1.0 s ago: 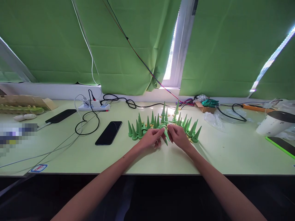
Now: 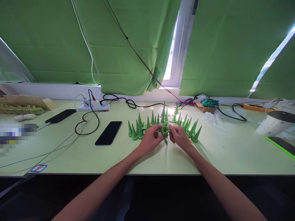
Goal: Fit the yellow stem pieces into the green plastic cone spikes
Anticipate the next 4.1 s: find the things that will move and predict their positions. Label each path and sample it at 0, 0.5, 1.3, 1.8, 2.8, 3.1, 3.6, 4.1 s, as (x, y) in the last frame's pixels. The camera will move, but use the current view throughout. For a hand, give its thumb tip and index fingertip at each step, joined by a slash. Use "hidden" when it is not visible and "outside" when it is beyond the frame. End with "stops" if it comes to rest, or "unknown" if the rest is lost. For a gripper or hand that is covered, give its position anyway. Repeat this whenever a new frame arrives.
green plastic cone spike: (165, 131) (165, 132) (165, 131) (165, 132) (166, 127) (166, 133) (166, 137) (166, 133)
left hand: (168, 135)/(165, 131) (165, 127)/(166, 137) (166, 131)/(163, 137) (167, 134)/(163, 135) (164, 127)/(163, 138) (165, 129)/(165, 141) (168, 134)/(163, 142) (169, 136)/(163, 142)

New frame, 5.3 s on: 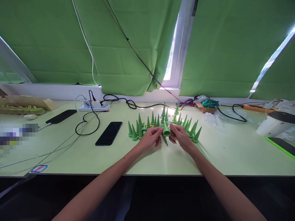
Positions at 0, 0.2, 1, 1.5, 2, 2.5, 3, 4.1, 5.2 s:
green plastic cone spike: (166, 130) (165, 131) (165, 133) (166, 133) (163, 129) (162, 131) (161, 132) (161, 134) (160, 138)
left hand: (165, 128)/(164, 137) (165, 129)/(163, 138) (167, 135)/(162, 140) (166, 137)/(164, 139) (164, 131)/(163, 133) (163, 129)/(161, 134) stops
right hand: (169, 124)/(175, 136) (168, 126)/(173, 137) (166, 128)/(173, 141) (166, 129)/(174, 141) (165, 127)/(172, 137) (163, 129)/(170, 138) (163, 131)/(169, 140) (162, 134)/(170, 141) (162, 138)/(171, 143)

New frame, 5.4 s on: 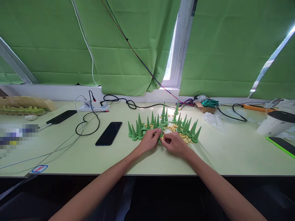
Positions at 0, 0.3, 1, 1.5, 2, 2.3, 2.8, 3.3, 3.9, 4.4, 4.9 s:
green plastic cone spike: (160, 138) (160, 138) (160, 139) (161, 136) (161, 134) (162, 133) (157, 131) (155, 131) hidden hidden hidden
left hand: (162, 129)/(162, 138) (163, 130)/(160, 139) (164, 131)/(159, 140) (163, 129)/(159, 138) (163, 128)/(160, 138) (164, 130)/(160, 137) (162, 128)/(157, 134) (161, 130)/(157, 134) (162, 128)/(158, 130) (162, 129)/(160, 131) (167, 139)/(165, 143)
right hand: (162, 140)/(170, 144) (162, 141)/(168, 145) (162, 142)/(168, 146) (161, 140)/(168, 144) (160, 139)/(168, 143) (161, 138)/(168, 142) (161, 135)/(168, 140) (168, 129)/(169, 134) (172, 131)/(169, 126) stops

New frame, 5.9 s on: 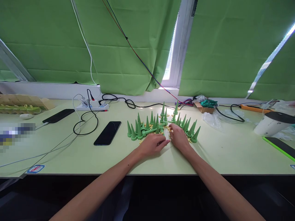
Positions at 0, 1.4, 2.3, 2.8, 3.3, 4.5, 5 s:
yellow stem piece: hidden hidden hidden (168, 130) (166, 126) (163, 128) (164, 127)
left hand: (169, 141)/(161, 148) (169, 141)/(161, 148) (169, 142)/(161, 148) (170, 142)/(162, 148) (166, 135)/(162, 139) (161, 128)/(161, 132) (161, 127)/(160, 132)
right hand: (173, 132)/(169, 129) (171, 133)/(168, 130) (170, 132)/(167, 131) (170, 132)/(167, 131) (168, 127)/(166, 126) stops

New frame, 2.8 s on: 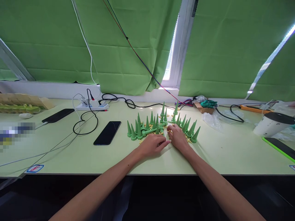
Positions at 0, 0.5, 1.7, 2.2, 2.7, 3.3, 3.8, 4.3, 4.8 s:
yellow stem piece: (168, 130) (166, 126) (162, 128) (163, 127) (163, 127) (164, 127) (164, 127) (164, 127) (162, 128)
left hand: (170, 142)/(161, 148) (165, 135)/(162, 139) (161, 128)/(161, 132) (161, 127)/(160, 132) (160, 127)/(159, 131) (160, 132)/(158, 127) (160, 135)/(158, 136) (159, 132)/(158, 133) (159, 131)/(159, 131)
right hand: (170, 132)/(167, 132) (168, 127)/(166, 127) stops

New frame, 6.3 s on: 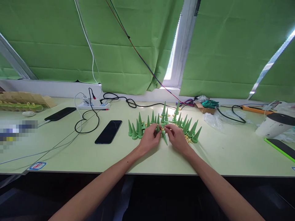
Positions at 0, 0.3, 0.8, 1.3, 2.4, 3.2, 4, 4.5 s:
right hand: (166, 128)/(163, 131) (166, 128)/(163, 131) (165, 128)/(164, 133) (165, 128)/(169, 136) stops

